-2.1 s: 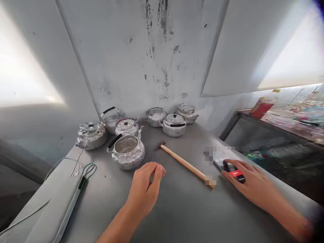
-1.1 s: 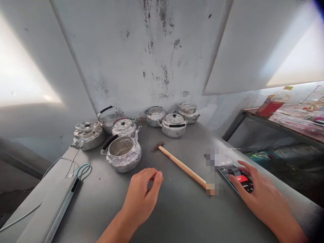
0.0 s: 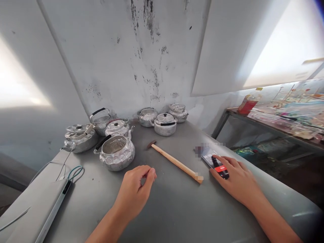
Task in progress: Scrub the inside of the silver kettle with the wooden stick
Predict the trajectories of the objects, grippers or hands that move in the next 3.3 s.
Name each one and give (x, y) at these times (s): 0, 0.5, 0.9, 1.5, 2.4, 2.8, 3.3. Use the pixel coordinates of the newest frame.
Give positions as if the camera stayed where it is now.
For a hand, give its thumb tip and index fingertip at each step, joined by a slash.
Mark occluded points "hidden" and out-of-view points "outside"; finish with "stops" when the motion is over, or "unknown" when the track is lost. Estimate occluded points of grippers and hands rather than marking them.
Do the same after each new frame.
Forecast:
hammer with wooden handle: (175, 161) (175, 161) (175, 161) (175, 161) (175, 161) (169, 156) (187, 125)
left hand: (153, 169)/(154, 184) (153, 169)/(154, 184) (153, 169)/(152, 185) (155, 172)/(154, 187) (154, 172)/(148, 186) (158, 175)/(153, 186) (137, 158)/(142, 159)

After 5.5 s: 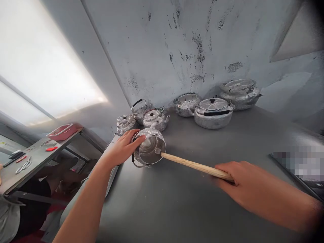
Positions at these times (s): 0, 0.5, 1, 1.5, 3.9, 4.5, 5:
lidless silver kettle with black handle: (150, 146) (149, 147) (148, 148) hidden (166, 151) (169, 148) (174, 148)
hammer with wooden handle: (195, 165) (199, 142) (191, 147) (186, 134) (202, 188) (193, 180) (191, 181)
right hand: (212, 177)/(234, 189) (202, 163)/(231, 172) (190, 171)/(192, 170) (178, 160)/(182, 148) (208, 209)/(230, 230) (186, 178)/(199, 197) (187, 180)/(197, 203)

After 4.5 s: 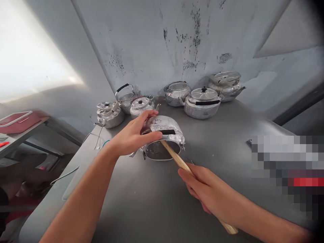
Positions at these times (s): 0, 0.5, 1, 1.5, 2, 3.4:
lidless silver kettle with black handle: (163, 138) (169, 139) stops
hammer with wooden handle: (188, 171) (186, 171) (184, 176) (182, 180) (178, 180) (179, 171)
left hand: (162, 132)/(159, 115) (182, 129)/(171, 116) (183, 128)/(174, 115) stops
right hand: (180, 168)/(193, 187) (181, 171)/(191, 192) (179, 172)/(186, 197) (175, 174)/(171, 181) (168, 181)/(165, 174) (173, 172)/(177, 191)

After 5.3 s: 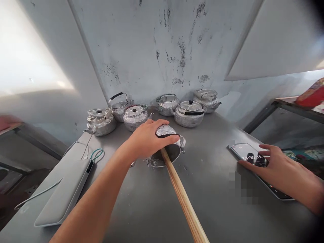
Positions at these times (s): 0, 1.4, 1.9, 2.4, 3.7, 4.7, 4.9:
lidless silver kettle with black handle: (165, 146) (162, 143) (160, 139) (160, 142) stops
hammer with wooden handle: (180, 190) (167, 180) (171, 179) (173, 178) (174, 181) (172, 178) (171, 179)
left hand: (179, 136)/(169, 125) (175, 134)/(167, 123) (170, 131)/(164, 122) (169, 134)/(165, 126) (170, 136)/(168, 124) (167, 135)/(167, 123) (167, 135)/(165, 121)
right hand: (240, 157)/(257, 148) (160, 186)/(164, 191) unknown

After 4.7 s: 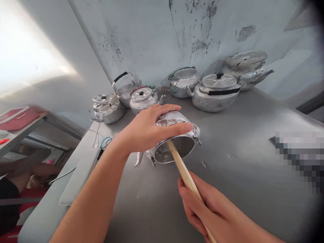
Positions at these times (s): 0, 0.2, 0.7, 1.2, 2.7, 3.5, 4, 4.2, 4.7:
left hand: (183, 127)/(182, 109) (182, 127)/(179, 107) (182, 130)/(174, 112) (194, 123)/(176, 112) (192, 118)/(171, 111) (192, 115)/(169, 111) (192, 114)/(169, 111) stops
right hand: (177, 185)/(185, 204) (178, 184)/(188, 205) (182, 178)/(191, 213) (181, 177)/(191, 209) (181, 176)/(192, 207) (183, 176)/(192, 206) stops

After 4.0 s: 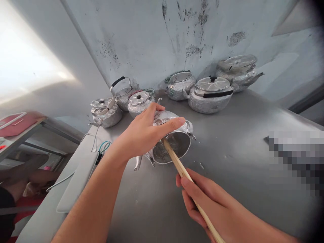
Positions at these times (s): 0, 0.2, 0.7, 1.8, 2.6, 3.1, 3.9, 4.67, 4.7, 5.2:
left hand: (186, 117)/(165, 114) (185, 118)/(165, 114) (184, 118)/(165, 114) (185, 121)/(168, 113) (189, 123)/(167, 114) (186, 119)/(165, 114) (184, 118)/(165, 114) (184, 119)/(164, 115) stops

